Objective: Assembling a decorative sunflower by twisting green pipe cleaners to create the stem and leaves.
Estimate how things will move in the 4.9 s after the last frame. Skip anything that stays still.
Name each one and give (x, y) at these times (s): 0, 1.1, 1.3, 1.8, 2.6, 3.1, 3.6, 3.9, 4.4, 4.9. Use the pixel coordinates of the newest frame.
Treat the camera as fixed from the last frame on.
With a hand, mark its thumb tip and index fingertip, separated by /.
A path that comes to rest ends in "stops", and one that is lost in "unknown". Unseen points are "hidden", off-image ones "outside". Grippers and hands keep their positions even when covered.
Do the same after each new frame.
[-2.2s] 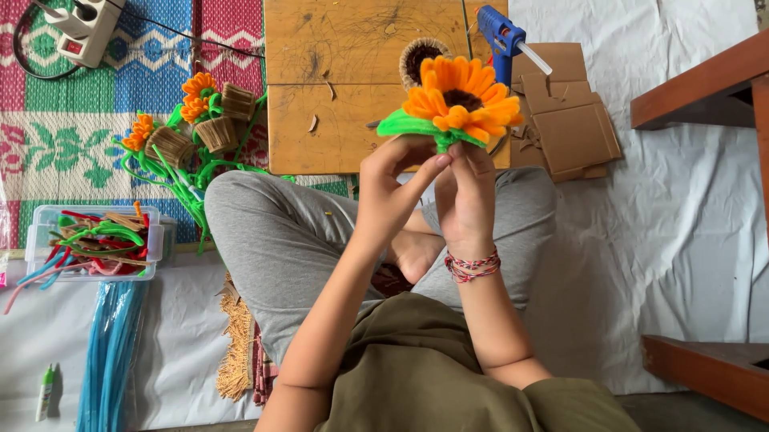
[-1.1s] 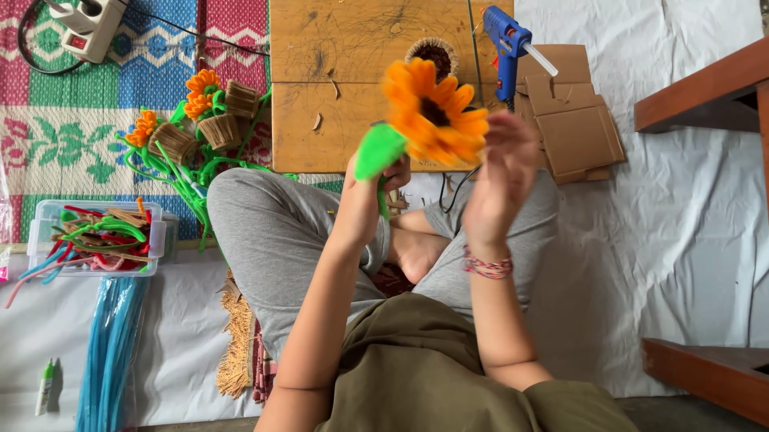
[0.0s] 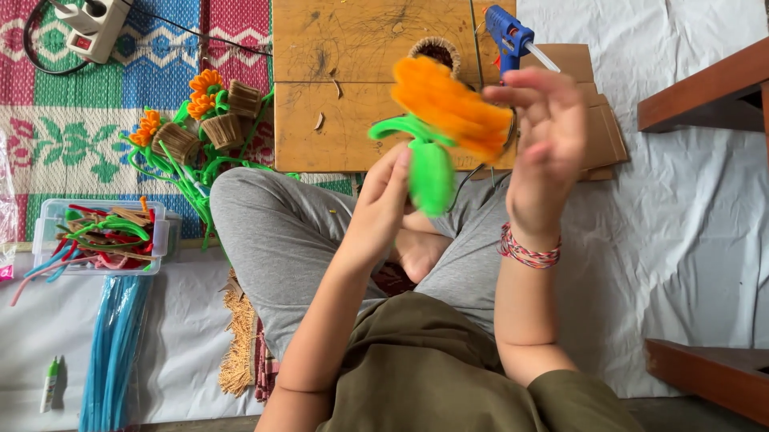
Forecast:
orange pipe-cleaner sunflower with green leaves and stem: (442, 122) (430, 142) (435, 142) (440, 155) (417, 132) (414, 123) (425, 100) (414, 95) (394, 108) (387, 203)
left hand: (408, 157)/(434, 162) (410, 173)/(433, 168) (412, 177)/(432, 165) (415, 176)/(431, 159) (415, 159)/(407, 192) (405, 146)/(423, 154) (405, 142)/(412, 123) (402, 141)/(408, 118) (397, 139)/(405, 171) (382, 136)/(396, 151)
right hand: (536, 144)/(527, 71) (429, 155)/(432, 149) (442, 151)/(440, 136) (435, 158)/(442, 133) (462, 158)/(454, 157) (480, 147)/(458, 150) (485, 146)/(463, 146) (466, 148)/(445, 146) (440, 159)/(425, 161) (443, 163)/(439, 156)

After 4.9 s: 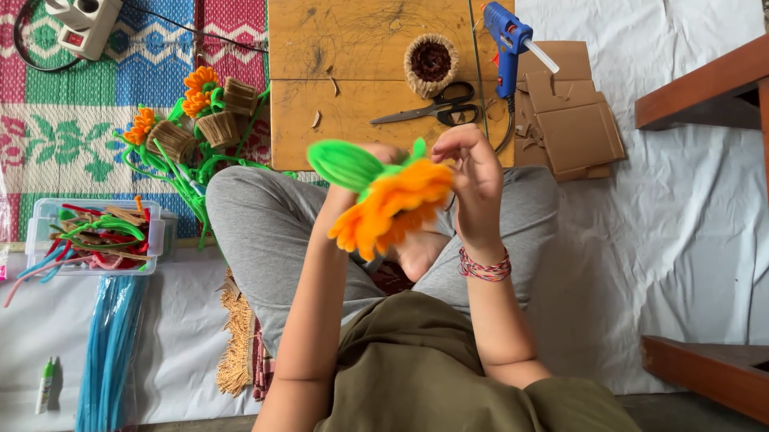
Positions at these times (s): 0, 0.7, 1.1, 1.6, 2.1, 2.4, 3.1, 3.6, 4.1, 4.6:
orange pipe-cleaner sunflower with green leaves and stem: (384, 200) (429, 132) (433, 116) (357, 59) (318, 60) (351, 101) (419, 91) (433, 96) (415, 96) (375, 112)
left hand: (378, 132)/(393, 147) (411, 149)/(428, 144) (426, 162)/(425, 141) (374, 112)/(383, 103) (322, 123)/(341, 152) (320, 137)/(327, 179) (410, 147)/(417, 159) (432, 153)/(433, 162) (416, 142)/(416, 129) (408, 155)/(392, 118)
right hand: (440, 159)/(436, 152) (428, 157)/(444, 123) (433, 141)/(447, 117) (446, 129)/(449, 114) (451, 129)/(447, 120) (448, 132)/(441, 126) (485, 144)/(468, 132) (448, 126)/(445, 113) (429, 139)/(427, 125) (423, 153)/(423, 146)

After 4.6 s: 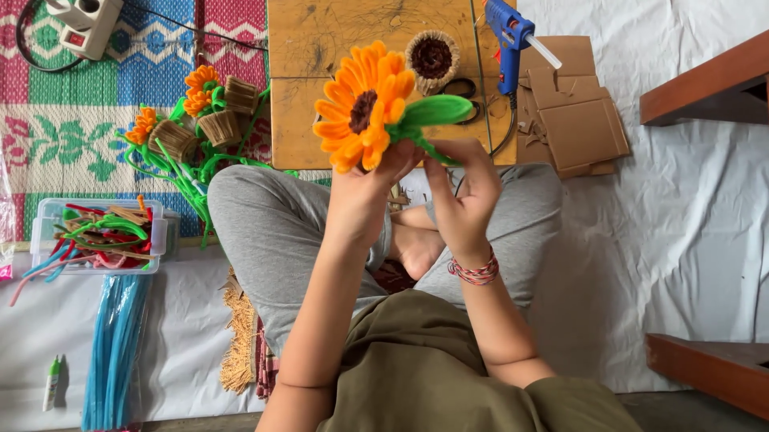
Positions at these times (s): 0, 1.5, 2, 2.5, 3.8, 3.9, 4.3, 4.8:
orange pipe-cleaner sunflower with green leaves and stem: (375, 112) (421, 141) (417, 137) (410, 133) (422, 142) (431, 145) (411, 139) (409, 148)
left hand: (408, 155)/(392, 118) (437, 188)/(423, 165) (436, 189)/(430, 165) (437, 184)/(430, 170) (448, 197)/(433, 175) (456, 197)/(441, 177) (443, 190)/(433, 184) (447, 193)/(421, 156)
right hand: (424, 153)/(423, 145) (460, 197)/(457, 197) (452, 188)/(457, 184) (485, 196)/(486, 193) (453, 194)/(463, 193) (462, 197)/(476, 194) (446, 191)/(450, 183) (450, 188)/(455, 183)

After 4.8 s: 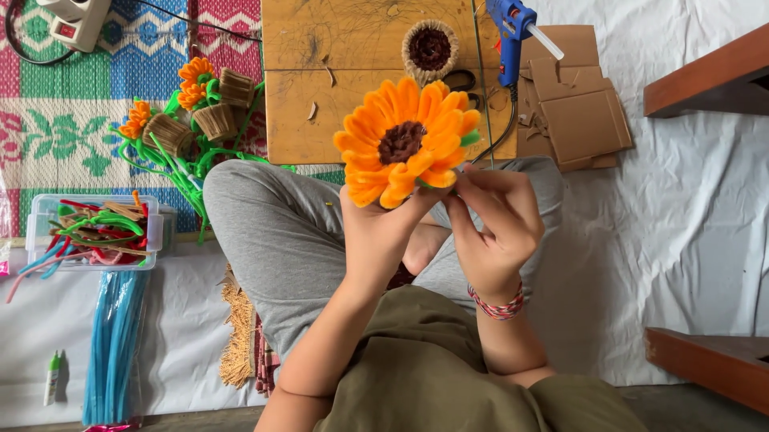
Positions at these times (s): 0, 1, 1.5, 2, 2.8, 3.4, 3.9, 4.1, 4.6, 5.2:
orange pipe-cleaner sunflower with green leaves and stem: (406, 143) (409, 120) (441, 120) (452, 121) (519, 199) (521, 205) (486, 174) (469, 165) (455, 144) (492, 148)
left hand: (445, 189)/(418, 151) (441, 164)/(439, 169) (441, 171)/(447, 172) (438, 169)/(443, 171) (485, 269)/(490, 277) (485, 282)/(490, 282) (475, 242)/(471, 245) (459, 218)/(455, 227) (438, 198)/(444, 207) (449, 192)/(466, 206)
right hand: (447, 183)/(453, 178) (458, 168)/(463, 154) (446, 170)/(450, 168) (454, 161)/(469, 161) (456, 248)/(449, 182) (497, 283)/(464, 236) (464, 221)/(453, 200) (464, 222)/(461, 202) (466, 215)/(462, 204) (465, 214)/(519, 175)

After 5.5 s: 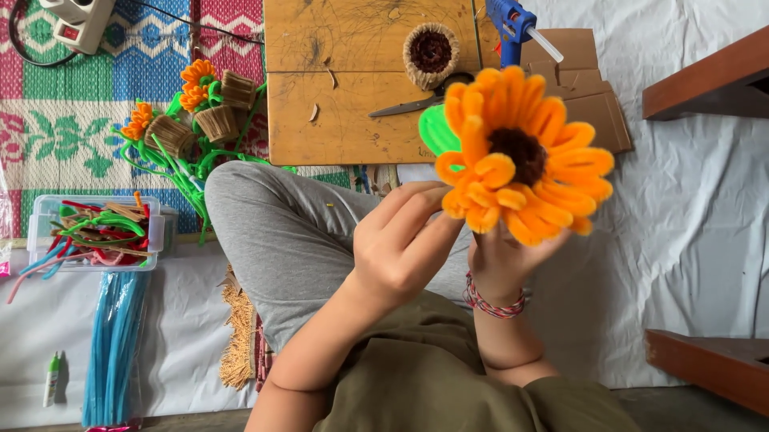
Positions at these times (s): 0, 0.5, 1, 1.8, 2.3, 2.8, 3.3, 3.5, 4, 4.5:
orange pipe-cleaner sunflower with green leaves and stem: (515, 156) (533, 166) (528, 153) (527, 164) (513, 176) (499, 132) (465, 151) (445, 156) (428, 138) (423, 133)
left hand: (455, 203)/(464, 196) (467, 218)/(479, 205) (476, 227)/(479, 215) (460, 204)/(468, 203) (458, 223)/(465, 221) (452, 202)/(452, 195) (456, 204)/(448, 181) (435, 205)/(426, 191) (443, 187)/(426, 170) (449, 181)/(422, 168)
right hand: (487, 209)/(566, 181) (503, 212)/(598, 197) (490, 225)/(600, 165) (483, 209)/(479, 177) (484, 228)/(499, 183) (447, 208)/(448, 180) (458, 217)/(454, 193) (447, 198)/(462, 190) (466, 166)/(478, 168) (441, 191)/(431, 182)

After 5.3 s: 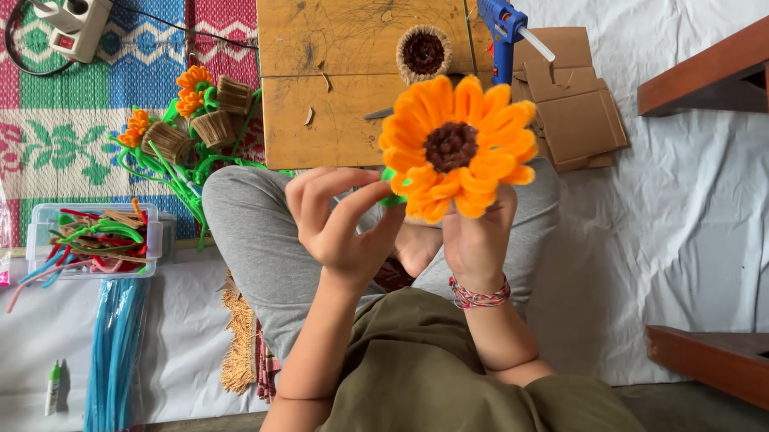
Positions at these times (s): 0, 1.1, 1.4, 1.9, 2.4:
orange pipe-cleaner sunflower with green leaves and stem: (455, 148) (463, 157) (450, 162) (436, 171) (402, 135)
left hand: (396, 174)/(393, 187) (441, 181)/(429, 172) (428, 193)/(416, 170) (399, 174)/(397, 160) (390, 173)/(395, 163)
right hand: (462, 185)/(451, 179) (451, 172)/(471, 166) (444, 178)/(465, 179) (437, 174)/(458, 191) (439, 184)/(479, 190)

